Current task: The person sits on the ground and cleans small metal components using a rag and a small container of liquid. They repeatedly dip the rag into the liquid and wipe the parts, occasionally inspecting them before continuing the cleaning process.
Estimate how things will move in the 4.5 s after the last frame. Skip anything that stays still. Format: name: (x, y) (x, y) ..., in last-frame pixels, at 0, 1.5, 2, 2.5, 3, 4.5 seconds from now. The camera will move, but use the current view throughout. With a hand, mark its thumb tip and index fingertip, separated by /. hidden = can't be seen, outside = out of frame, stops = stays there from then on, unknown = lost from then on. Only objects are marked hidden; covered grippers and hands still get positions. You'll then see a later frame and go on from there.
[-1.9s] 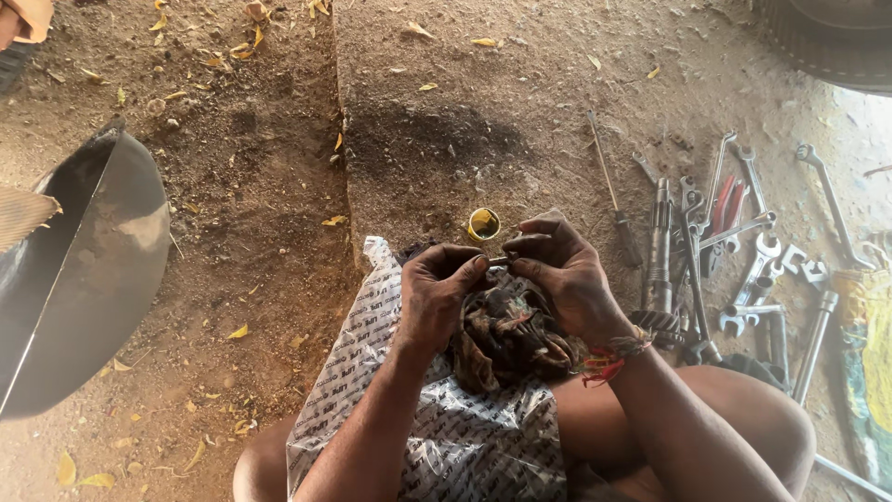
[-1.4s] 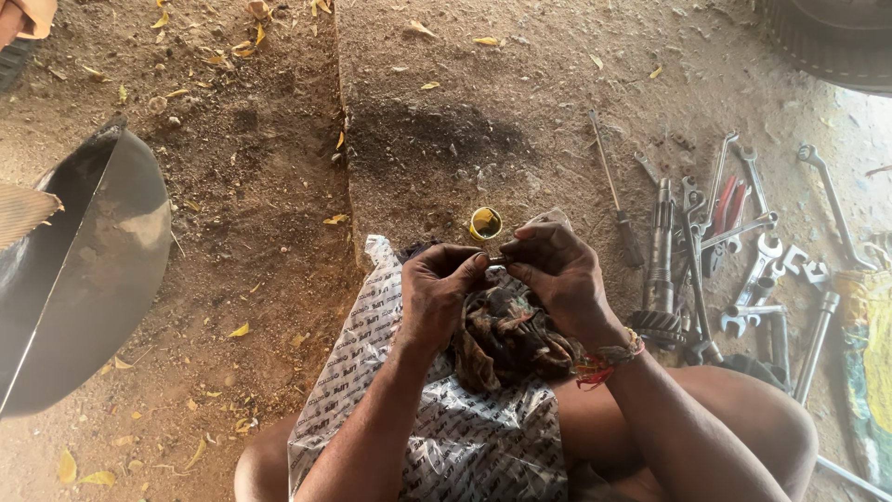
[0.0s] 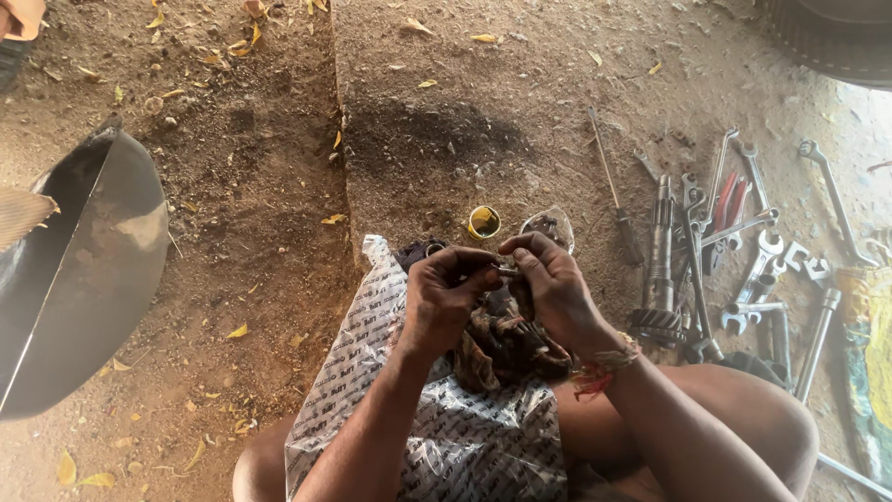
small silver bolt: (505, 271) (501, 262) (501, 270) (497, 260) (491, 260) (479, 280)
left hand: (492, 272)/(495, 262) (484, 258)/(489, 279) (486, 255)/(493, 281) (488, 259)/(493, 280) (477, 252)/(483, 276) (467, 251)/(466, 270)
right hand: (518, 253)/(503, 251) (505, 267)/(507, 238) (512, 265)/(508, 252) (501, 268)/(505, 241) (488, 289)/(517, 214) (494, 308)/(501, 309)

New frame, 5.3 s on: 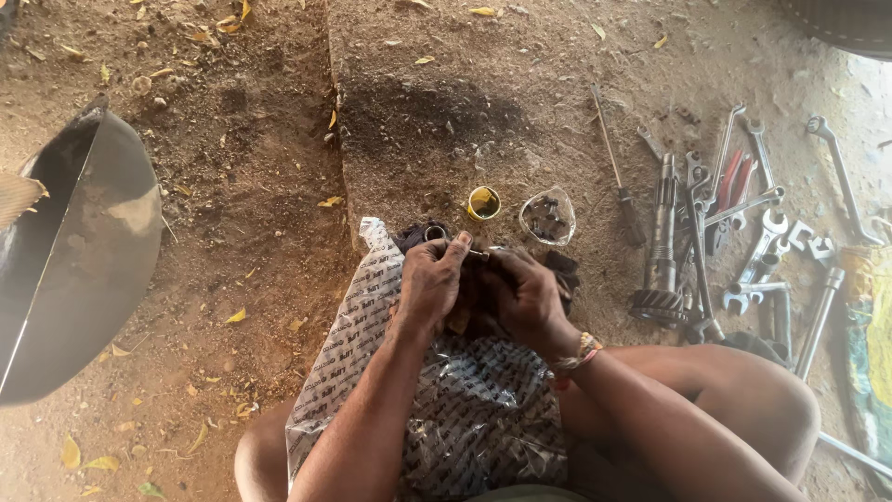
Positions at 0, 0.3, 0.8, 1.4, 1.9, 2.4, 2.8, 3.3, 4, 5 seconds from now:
small silver bolt: (477, 252) (478, 249) hidden hidden hidden (491, 245) (476, 236) (486, 243) (495, 255) (494, 256)
dirty brown patterned rag: (485, 296) (483, 287) (486, 289) (483, 291) (491, 293) (491, 295) (477, 302) (499, 308) stops
left hand: (464, 233)/(465, 264) (462, 237)/(467, 263) (478, 247)/(480, 263) (474, 245)/(491, 261) (481, 249)/(485, 274) (486, 247)/(494, 261) (457, 234)/(462, 261) (467, 238)/(482, 259) (487, 255)/(485, 276) (485, 247)/(484, 272)
right hand: (487, 274)/(479, 261) (492, 268)/(493, 247) (496, 251)/(496, 250) (497, 257)/(494, 251) (506, 251)/(498, 246) (502, 251)/(501, 261) (477, 318)/(476, 309) (499, 273)/(494, 268) (499, 272)/(501, 284) (508, 248)/(493, 269)

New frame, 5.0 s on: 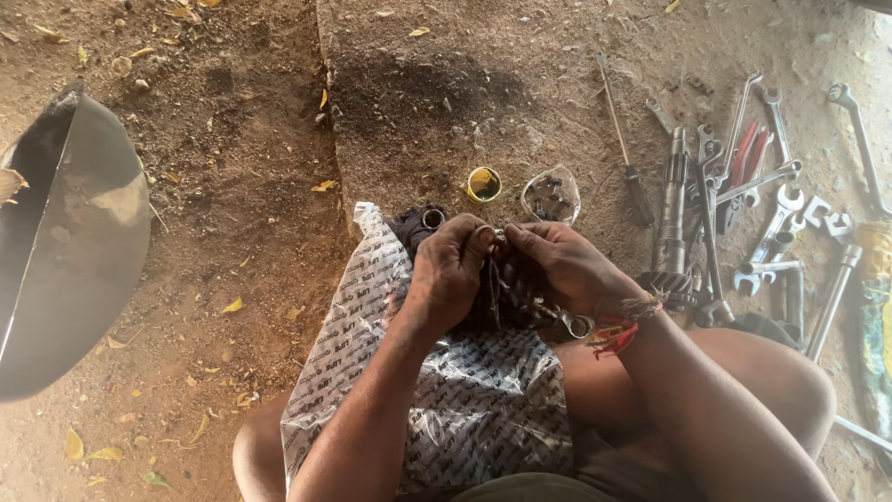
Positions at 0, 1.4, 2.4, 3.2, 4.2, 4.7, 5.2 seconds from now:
left hand: (489, 226)/(488, 252) (482, 225)/(482, 243) (480, 222)/(479, 230) stops
right hand: (513, 227)/(497, 249) (499, 243)/(496, 234) (518, 230)/(511, 216) (513, 235)/(507, 211) (514, 227)/(503, 217) (508, 235)/(506, 217) (514, 226)/(505, 224)

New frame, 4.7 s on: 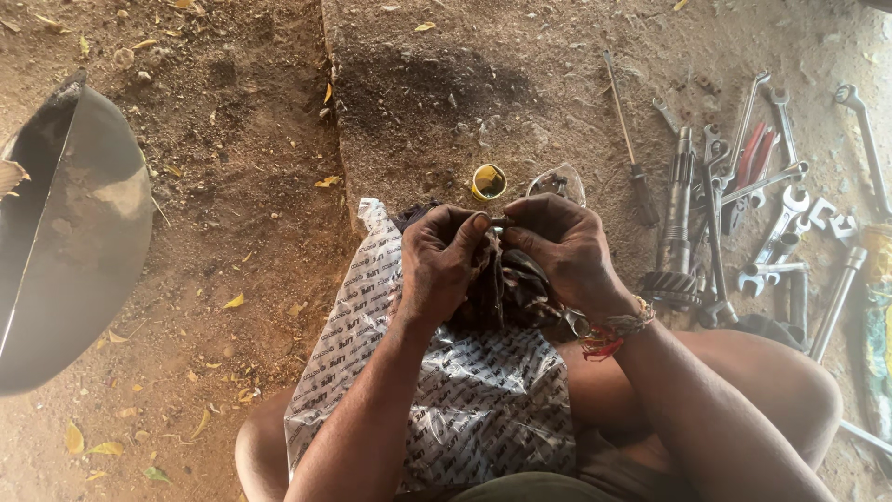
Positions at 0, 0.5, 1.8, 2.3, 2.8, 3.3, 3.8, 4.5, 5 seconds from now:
left hand: (482, 219)/(483, 229) (484, 222)/(487, 229) (487, 222)/(489, 232) (484, 224)/(492, 227) (493, 233)/(494, 220) (499, 240)/(497, 243) (510, 286)/(511, 262) (512, 295)/(503, 266) (514, 292)/(503, 261)
right hand: (511, 234)/(509, 215) (517, 225)/(508, 222) (518, 231)/(518, 252) (502, 239)/(513, 250) (521, 222)/(518, 255) (519, 232)/(521, 265) (577, 190)/(591, 195) (573, 217)/(571, 211) (568, 217)/(576, 216)

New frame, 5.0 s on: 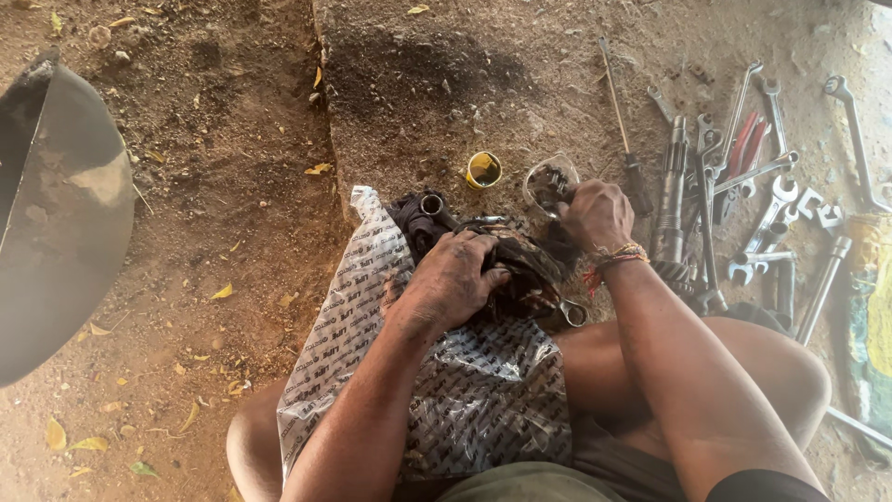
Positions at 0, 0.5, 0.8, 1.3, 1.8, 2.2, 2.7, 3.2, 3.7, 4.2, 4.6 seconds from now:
thin dark metal pin: hidden hidden hidden hidden (494, 209) (483, 209) (476, 206) (476, 203) (476, 203) (477, 206) (464, 196)
left hand: (509, 281)/(498, 250) (508, 274)/(501, 253) (508, 280)/(500, 259) (507, 281)/(499, 263) (482, 219)/(486, 201) (469, 194)/(468, 216) (461, 204)/(467, 220) (460, 198)/(462, 217) (458, 199)/(461, 217) (460, 200)/(463, 220) (444, 192)/(449, 210)
right hand: (561, 205)/(570, 205) (565, 206)/(573, 209) (570, 206)/(571, 192) (567, 203)/(582, 210) (511, 204)/(499, 209) (494, 213)/(485, 208) (494, 203)/(482, 198) (491, 204)/(481, 197) (495, 201)/(483, 191) (490, 205)/(481, 201) (519, 202)/(507, 180)

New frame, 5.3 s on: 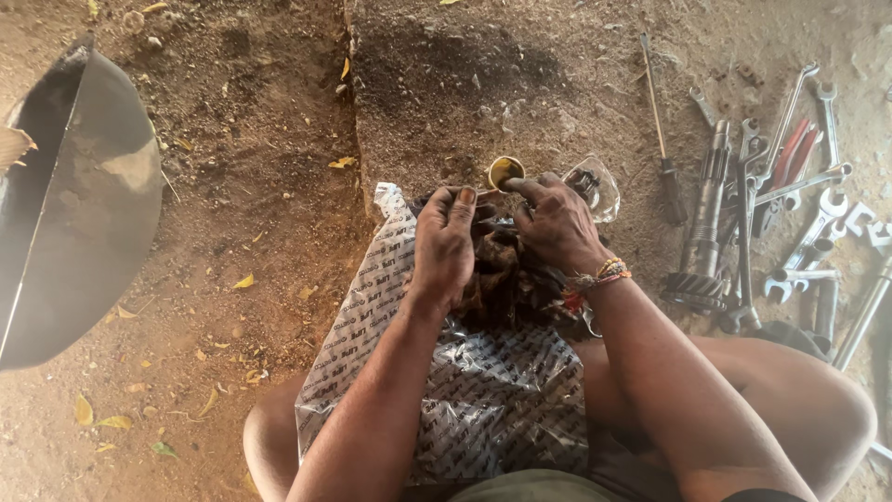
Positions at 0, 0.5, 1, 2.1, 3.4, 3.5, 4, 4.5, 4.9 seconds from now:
thin dark metal pin: (484, 194) (474, 189) (483, 185) (484, 181) (497, 185) (501, 187) (515, 188) stops
dark cylindrical metal fitting: hidden hidden hidden (533, 209) hidden hidden (548, 219) (551, 221) (556, 210)
left hand: (464, 190)/(479, 198) (462, 180)/(471, 192) (461, 190)/(490, 194) (463, 185)/(477, 191) (487, 171)/(495, 185) (492, 173)/(498, 183) (501, 186)/(508, 180) stops
right hand: (518, 209)/(507, 184) (518, 206)/(508, 176) (513, 204)/(507, 184) (527, 185)/(507, 170) (527, 219)/(511, 169) (533, 215)/(512, 168) (547, 198)/(522, 190) (561, 196)/(525, 200) (567, 188)/(524, 176)

